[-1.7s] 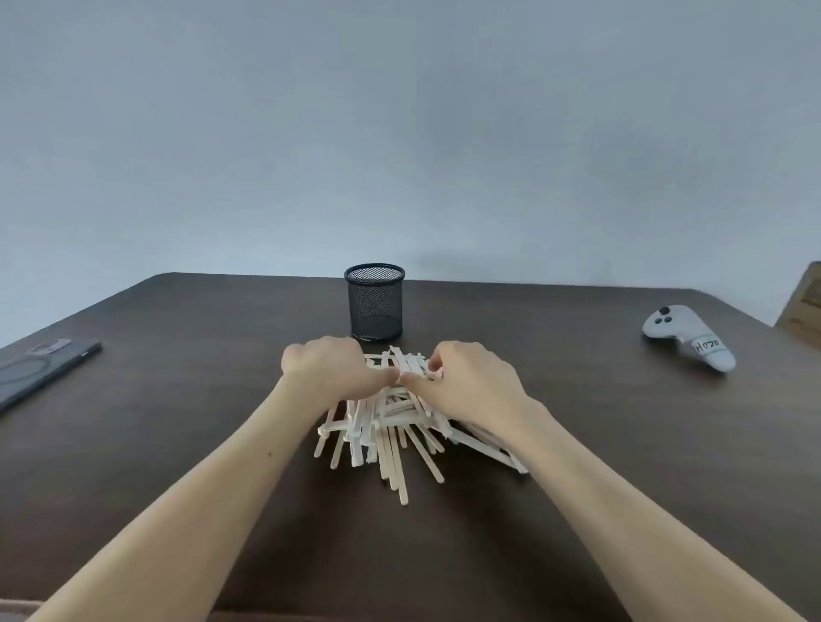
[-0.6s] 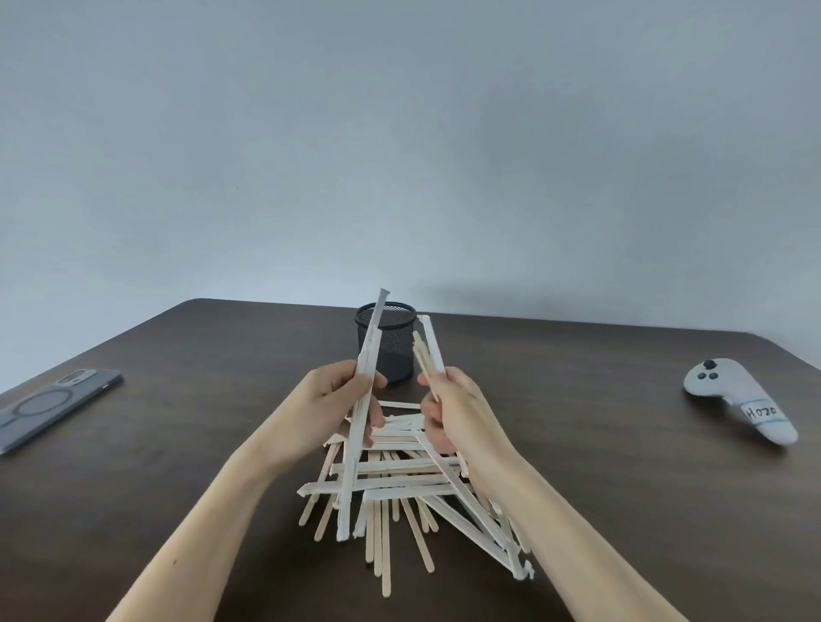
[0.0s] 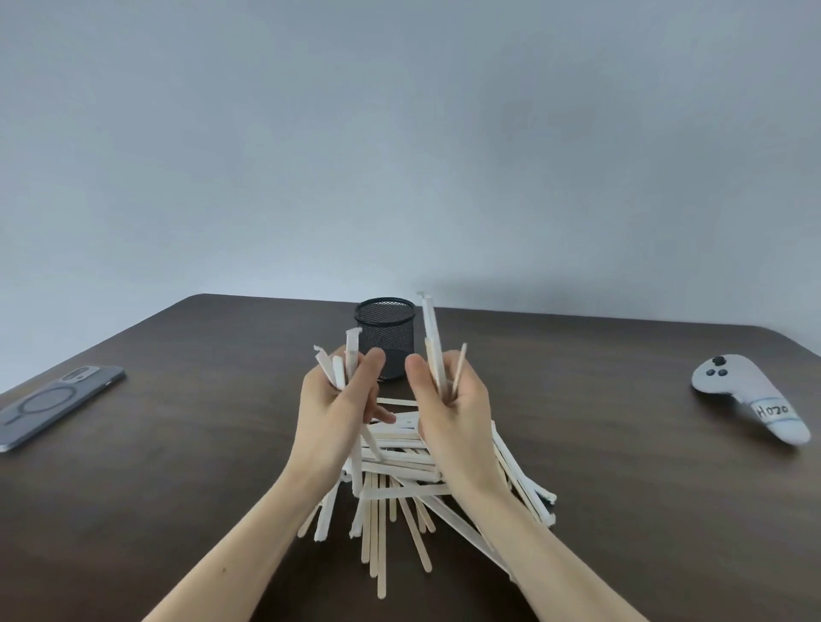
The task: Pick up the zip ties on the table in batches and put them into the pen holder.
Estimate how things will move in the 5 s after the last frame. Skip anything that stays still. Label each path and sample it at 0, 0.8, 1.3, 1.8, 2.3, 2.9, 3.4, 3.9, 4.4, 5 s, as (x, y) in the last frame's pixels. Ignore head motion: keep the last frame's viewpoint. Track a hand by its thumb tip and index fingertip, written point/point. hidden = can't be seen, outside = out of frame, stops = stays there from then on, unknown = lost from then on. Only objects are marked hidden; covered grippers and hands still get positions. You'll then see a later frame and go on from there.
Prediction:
bunch of white and tan sticks: (349, 400) (340, 407) (350, 265) (371, 315) hidden hidden hidden hidden hidden hidden
bunch of white and tan sticks: (441, 382) (455, 364) (432, 251) (396, 313) hidden hidden hidden hidden hidden hidden
bunch of white and tan sticks: hidden hidden hidden hidden hidden (369, 426) (387, 428) (368, 352) (345, 370) (352, 320)
bunch of white and tan sticks: hidden hidden hidden hidden hidden (470, 457) (479, 445) (479, 389) (463, 380) (443, 323)
left hand: (378, 349)/(368, 397) (354, 349)/(333, 403) (348, 216)/(352, 268) (372, 250)/(357, 292) (375, 368)/(353, 368) (389, 431)/(386, 417) (405, 434)/(408, 427) (374, 356)/(369, 377) (366, 336)/(364, 382) (353, 274)/(342, 318)
right hand: (408, 356)/(435, 395) (448, 340)/(438, 385) (420, 217)/(412, 267) (384, 256)/(393, 295) (422, 365)/(447, 357) (427, 425)/(445, 446) (441, 394)/(438, 413) (463, 339)/(457, 342) (422, 332)/(418, 337) (443, 259)/(438, 314)

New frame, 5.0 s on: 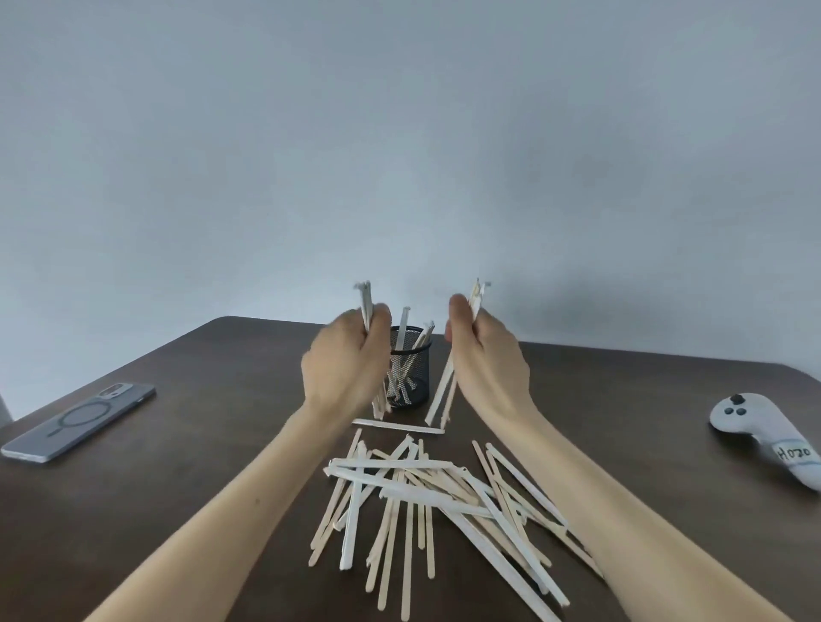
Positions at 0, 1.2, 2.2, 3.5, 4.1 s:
bunch of white and tan sticks: hidden hidden (377, 476) (359, 386) (373, 398)
bunch of white and tan sticks: hidden hidden (481, 514) (467, 375) (472, 412)
left hand: (376, 305)/(364, 347) (394, 363)/(375, 359) (412, 450)/(414, 441) (382, 353)/(378, 377) (389, 363)/(369, 411)
right hand: (460, 294)/(454, 345) (444, 384)/(454, 371) (441, 513)/(471, 445) (454, 361)/(452, 391) (443, 371)/(447, 403)

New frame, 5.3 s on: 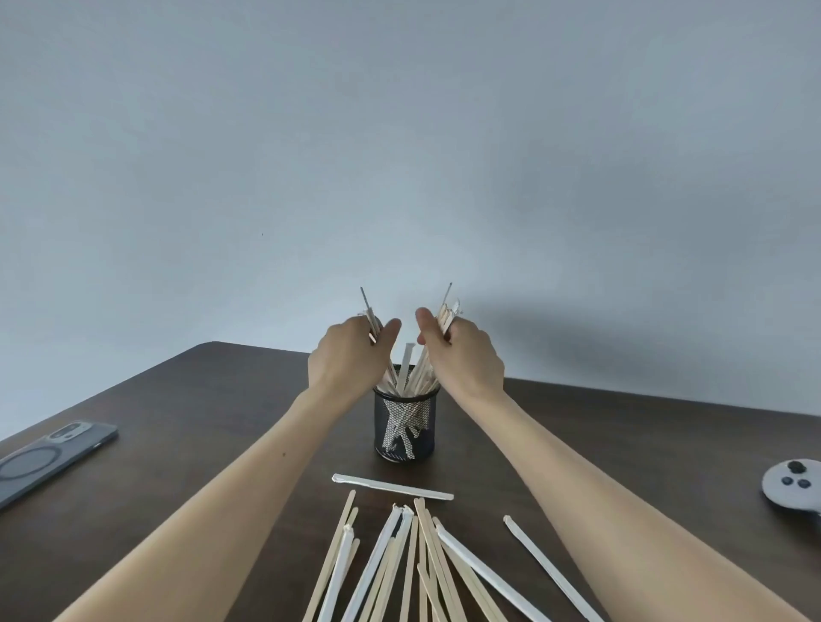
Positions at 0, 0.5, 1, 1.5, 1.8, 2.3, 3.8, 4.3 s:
bunch of white and tan sticks: hidden hidden outside (355, 615) (338, 606) (331, 609) (350, 528) (358, 371)
bunch of white and tan sticks: hidden hidden (466, 601) (467, 598) (458, 575) (462, 572) (490, 553) (474, 396)
left hand: (394, 317)/(377, 354) (361, 297)/(347, 308) (406, 564)/(332, 569) (374, 593)/(351, 596) (371, 581)/(349, 591) (354, 585)/(340, 579) (371, 454)/(364, 540) (365, 312)/(372, 377)
right hand: (423, 307)/(422, 343) (429, 318)/(443, 332) (409, 591)/(472, 550) (459, 578)/(459, 548) (475, 561)/(466, 538) (467, 563)/(452, 546) (451, 470)/(434, 478) (479, 325)/(468, 376)

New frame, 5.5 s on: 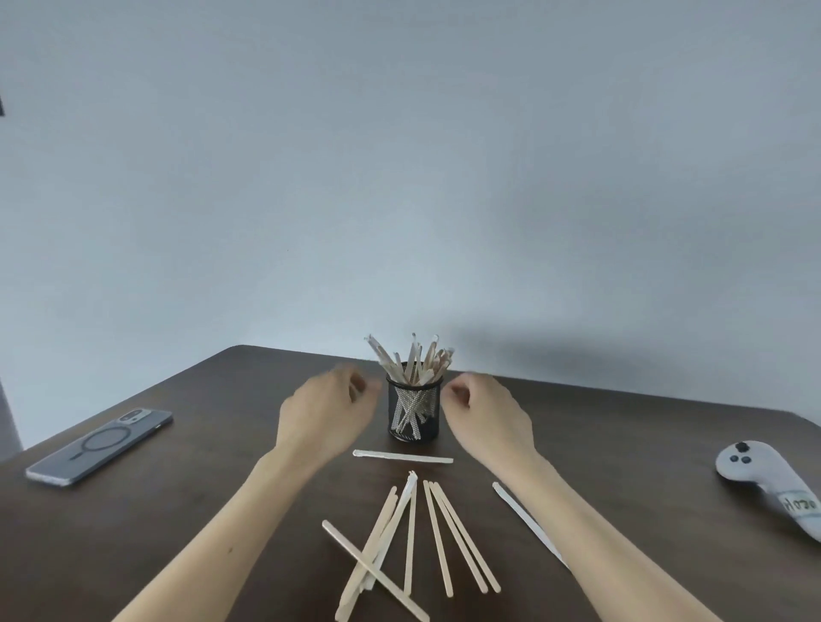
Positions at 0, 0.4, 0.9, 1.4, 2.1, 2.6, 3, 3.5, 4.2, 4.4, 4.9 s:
bunch of white and tan sticks: (376, 548) (376, 552) (376, 521) (383, 496) (384, 450) (388, 476) (378, 478) (372, 415) (396, 349) hidden hidden
bunch of tan sticks: (454, 537) (453, 543) (477, 550) (474, 538) (488, 479) (466, 446) (471, 473) (459, 391) (439, 347) hidden hidden
left hand: (376, 375)/(363, 388) (388, 584)/(381, 527) (353, 526)/(356, 514) (356, 510)/(369, 495) (401, 450)/(367, 498) (405, 419)/(391, 473) (387, 422)/(396, 483) (378, 364)/(362, 414) (406, 290)/(389, 313) (404, 298)/(386, 334) (366, 408)/(364, 420)
right hand: (450, 386)/(446, 396) (418, 532)/(457, 532) (475, 527)/(463, 498) (467, 506)/(465, 484) (471, 446)/(472, 491) (452, 421)/(441, 448) (458, 430)/(445, 476) (457, 354)/(456, 396) (436, 296)/(441, 320) (435, 306)/(438, 328) (443, 406)/(450, 435)

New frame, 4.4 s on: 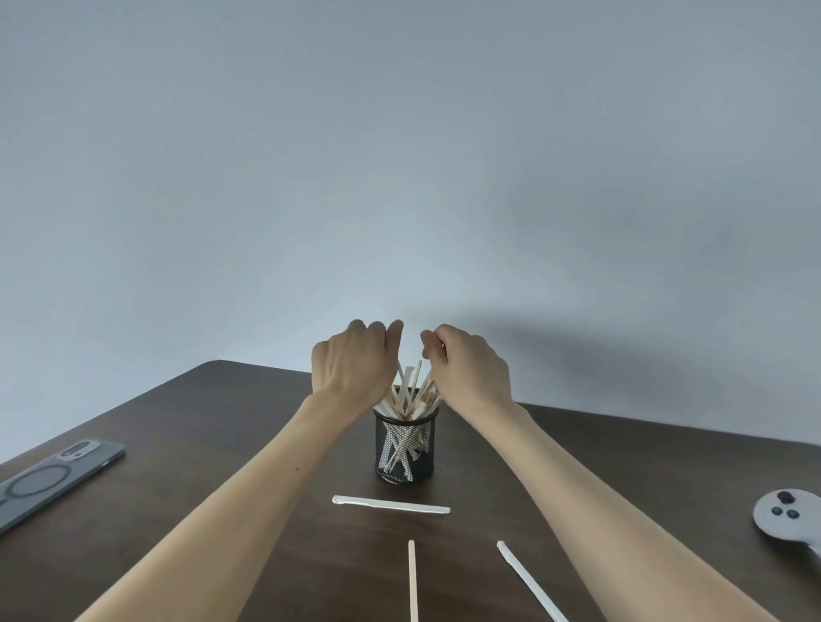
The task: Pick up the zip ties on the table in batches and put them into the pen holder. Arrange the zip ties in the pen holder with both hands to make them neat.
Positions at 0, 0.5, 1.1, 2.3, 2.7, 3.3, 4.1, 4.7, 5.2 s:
white paper-wrapped stick: (391, 505) (391, 505) (381, 535) (351, 523) (353, 543) (389, 353) hidden hidden hidden
flat tan stick: (413, 590) (413, 590) (429, 576) hidden hidden (437, 340) hidden hidden hidden
white paper-wrapped stick: (536, 587) (536, 587) (536, 587) (481, 510) (455, 519) (432, 339) hidden hidden hidden
left hand: (395, 318)/(373, 359) (346, 452)/(345, 465) (376, 518)/(380, 516) (362, 507)/(350, 554) (358, 498)/(367, 549) (395, 335)/(387, 356) (307, 353)/(320, 367) (423, 461)/(376, 410) (434, 518)/(410, 458)
right hand: (431, 328)/(434, 352) (439, 452)/(447, 487) (432, 581)/(436, 575) (470, 511)/(496, 580) (457, 499)/(456, 553) (412, 311)/(432, 350) (470, 332)/(448, 349) (438, 460)/(449, 415) (454, 507)/(478, 441)

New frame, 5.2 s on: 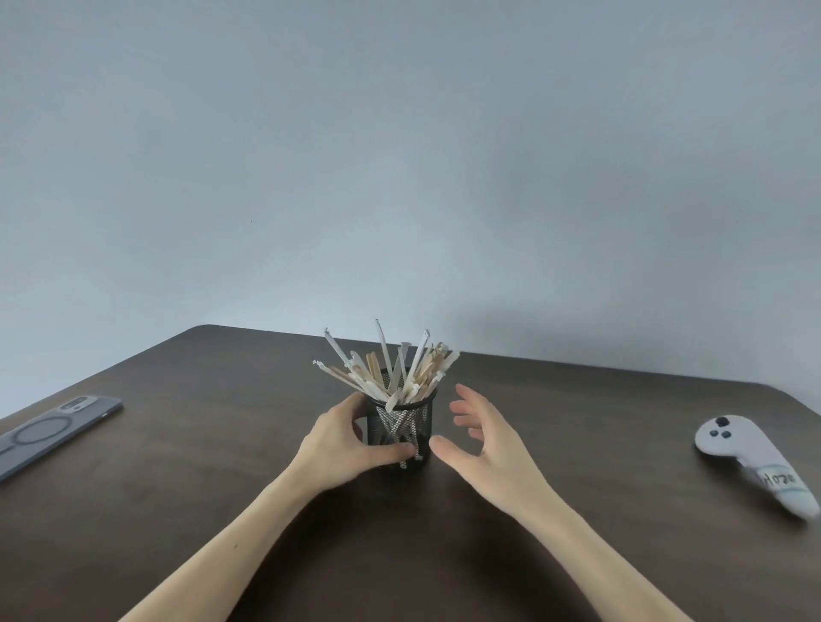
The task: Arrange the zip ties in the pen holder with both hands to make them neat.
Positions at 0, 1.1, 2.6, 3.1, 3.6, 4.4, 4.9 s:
black mesh pen holder: (400, 427) (454, 501) (444, 483) (445, 480) stops
left hand: (413, 448)/(392, 401) (458, 522)/(453, 448) (435, 515)/(444, 459) (436, 518)/(443, 464) (436, 516)/(440, 456) stops
right hand: (431, 437)/(453, 382) (401, 470)/(486, 335) (437, 496)/(443, 437) (436, 497)/(443, 437) (538, 373)/(496, 360) (458, 444)/(446, 427) (439, 494)/(447, 435)

